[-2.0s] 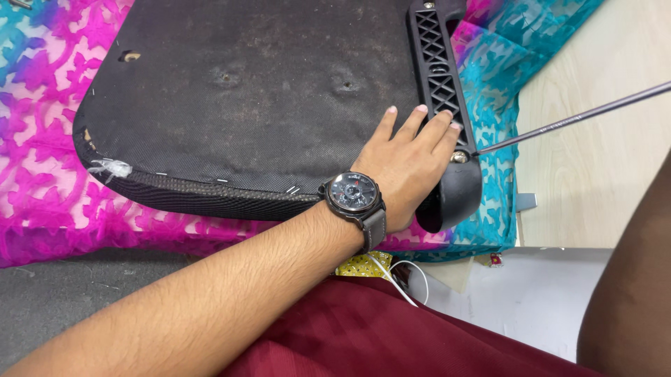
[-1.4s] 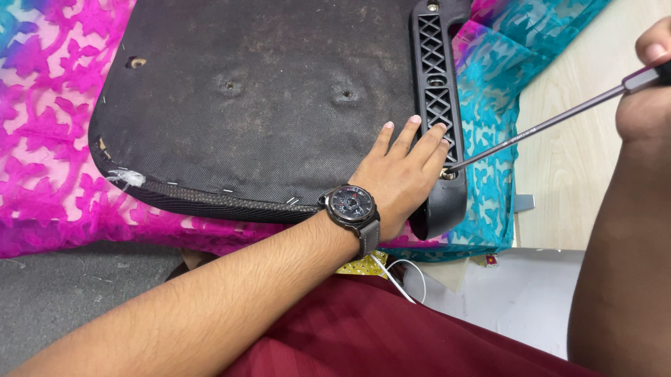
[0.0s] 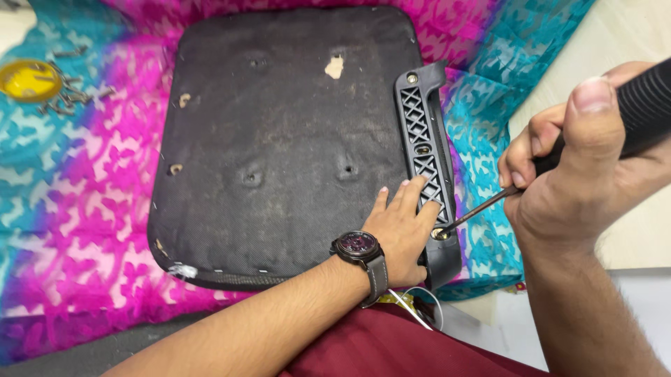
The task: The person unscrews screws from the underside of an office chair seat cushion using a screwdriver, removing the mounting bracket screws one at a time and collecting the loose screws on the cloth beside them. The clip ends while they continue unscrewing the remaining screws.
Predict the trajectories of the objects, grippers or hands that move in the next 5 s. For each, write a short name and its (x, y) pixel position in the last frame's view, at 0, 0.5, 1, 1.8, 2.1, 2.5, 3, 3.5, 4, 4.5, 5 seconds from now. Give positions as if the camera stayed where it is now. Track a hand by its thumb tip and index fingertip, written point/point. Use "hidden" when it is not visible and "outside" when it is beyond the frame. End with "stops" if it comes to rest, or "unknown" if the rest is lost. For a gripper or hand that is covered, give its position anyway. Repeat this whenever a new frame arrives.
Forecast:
long black-handled screwdriver: (519, 186) (523, 170) (527, 164) (529, 145) (503, 156) (501, 159) (504, 158) (499, 156) (498, 154) (486, 148) (487, 141)
left hand: (417, 266)/(434, 199) (505, 203)/(493, 197) (499, 195)/(495, 191) (423, 235)/(423, 184) (440, 216)/(442, 181) (491, 181)/(480, 175) (499, 184)/(480, 178) (473, 177)/(479, 170) (484, 172)/(476, 167) (456, 170)/(477, 165) (464, 166)/(481, 157)
right hand: (599, 91)/(581, 116) (616, 80)/(605, 91) (609, 115)/(593, 54) (539, 95)/(539, 122) (557, 113)/(542, 88) (538, 125)/(571, 55) (517, 109)/(557, 58) (523, 106)/(526, 85) (538, 100)/(524, 81) (494, 94)/(522, 72) (498, 89)/(535, 47)

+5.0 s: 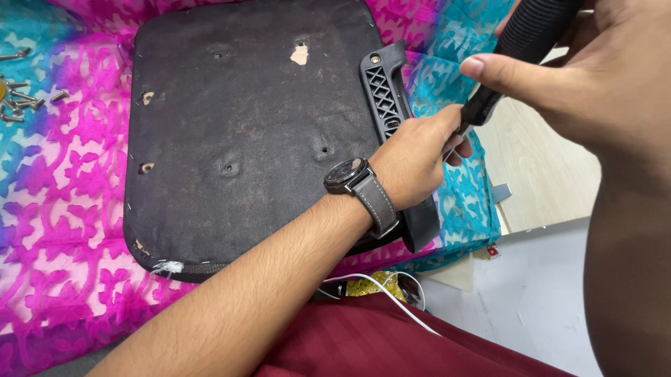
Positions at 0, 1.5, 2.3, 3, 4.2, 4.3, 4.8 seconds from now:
long black-handled screwdriver: (474, 114) (473, 138) (463, 133) (458, 122) (451, 128) (456, 129) (459, 125)
left hand: (452, 142)/(466, 131) (464, 161)/(465, 138) (438, 162)/(457, 111) (440, 156)/(453, 104) (431, 173)/(446, 116) (432, 173)/(448, 111) (435, 171)/(450, 106)
right hand: (483, 63)/(514, 18) (491, 101)/(516, 31) (476, 92)/(470, 12) (483, 90)/outside (452, 86)/outside (456, 97)/outside (456, 89)/outside

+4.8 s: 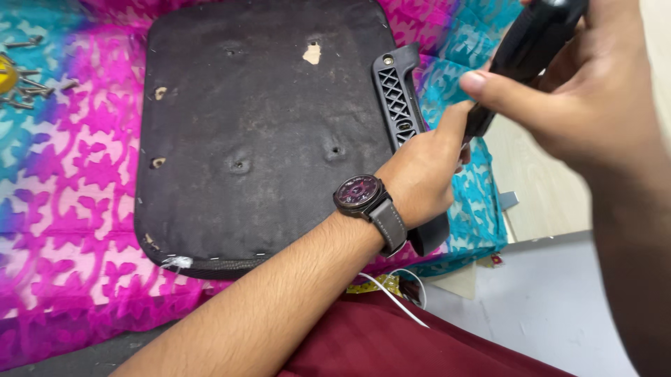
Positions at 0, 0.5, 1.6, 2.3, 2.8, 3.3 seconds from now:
long black-handled screwdriver: (478, 124) (496, 125) (484, 134) (475, 122) (482, 131) (483, 123)
left hand: (450, 170)/(468, 105) (481, 161)/(484, 111) (474, 164)/(467, 133) (461, 158)/(453, 132) (458, 163)/(461, 133) (456, 170)/(464, 131)
right hand: (478, 86)/outside (530, 83)/(525, 38) (516, 117)/(536, 10) (502, 83)/outside (500, 95)/outside (478, 61)/outside

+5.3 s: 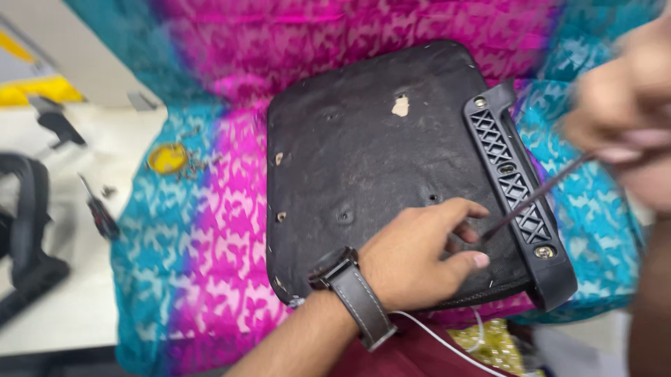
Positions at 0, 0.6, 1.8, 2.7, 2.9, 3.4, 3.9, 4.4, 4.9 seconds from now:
long black-handled screwdriver: hidden (304, 204) (305, 205) (310, 211) (310, 212) (324, 217) (459, 227) (618, 216) (597, 194)
long metal screw: hidden hidden hidden hidden hidden hidden hidden (556, 171) (536, 164)
left hand: (482, 258)/(482, 211) (257, 226)/(252, 208) (201, 195)/(203, 189) (198, 195)/(199, 190) (204, 192)/(207, 189) (243, 201)/(242, 197) (431, 189)/(416, 180) (548, 230)/(487, 149) (551, 229)/(493, 149)

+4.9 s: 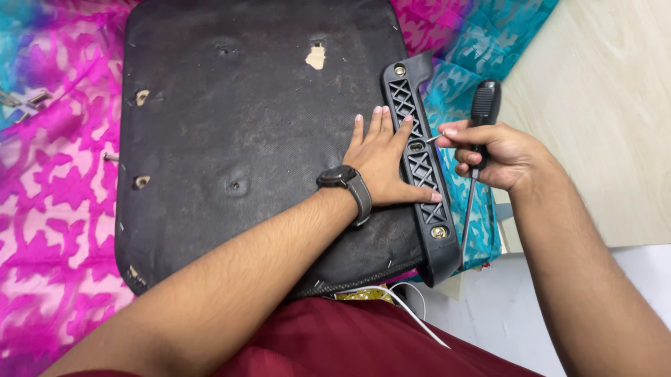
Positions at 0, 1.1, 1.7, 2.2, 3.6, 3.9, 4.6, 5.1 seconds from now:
long black-handled screwdriver: (475, 172) (473, 149) (495, 147) (507, 138) (488, 157) (486, 155) (497, 154) (555, 83)
long metal screw: (435, 137) (425, 143) (459, 125) (473, 123) (453, 142) (463, 147) (461, 128) (403, 69)
left hand: (438, 200)/(402, 115) (443, 188)/(401, 106) (410, 177)/(429, 93) (400, 175)/(411, 123) (405, 155)/(434, 116) (414, 167)/(406, 83) (411, 150)/(389, 85) (409, 79)/(405, 95)
right hand: (452, 131)/(445, 130) (432, 137)/(436, 136) (477, 116)/(476, 118) (493, 113)/(489, 112) (472, 140)/(471, 139) (484, 134)/(482, 131) (484, 119)/(479, 120) (558, 26)/(557, 43)

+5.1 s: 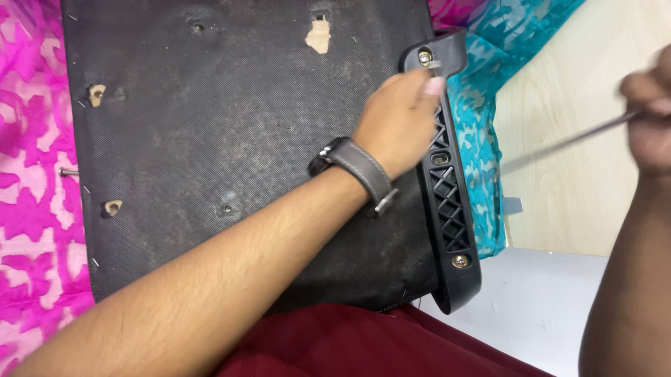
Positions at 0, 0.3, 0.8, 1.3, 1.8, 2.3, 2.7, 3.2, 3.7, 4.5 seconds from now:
long black-handled screwdriver: (627, 117) (572, 108) (544, 116) (537, 138) (596, 116) (556, 123) (552, 124) (556, 122) (573, 132) (509, 158)
long metal screw: (433, 68) (401, 107) (404, 110) (405, 111) (391, 124) (390, 124) (389, 121) (424, 124) (495, 98) (446, 154)
left hand: (439, 85)/(430, 101) (406, 116)/(397, 137) (408, 118)/(397, 137) (410, 117)/(408, 137) (401, 128)/(407, 147) (399, 128)/(405, 148) (401, 125)/(407, 143) (421, 131)/(415, 152) (502, 110)/(484, 112) (452, 219)/(423, 107)
right hand: (653, 41)/(644, 65) (666, 39)/(658, 93) (643, 38)/(623, 92) (635, 105)/(635, 119) outside (649, 51)/(640, 98) (642, 57)/(642, 108) (666, 48)/(651, 102) (510, 95)/(514, 89) (461, 151)/(457, 147)

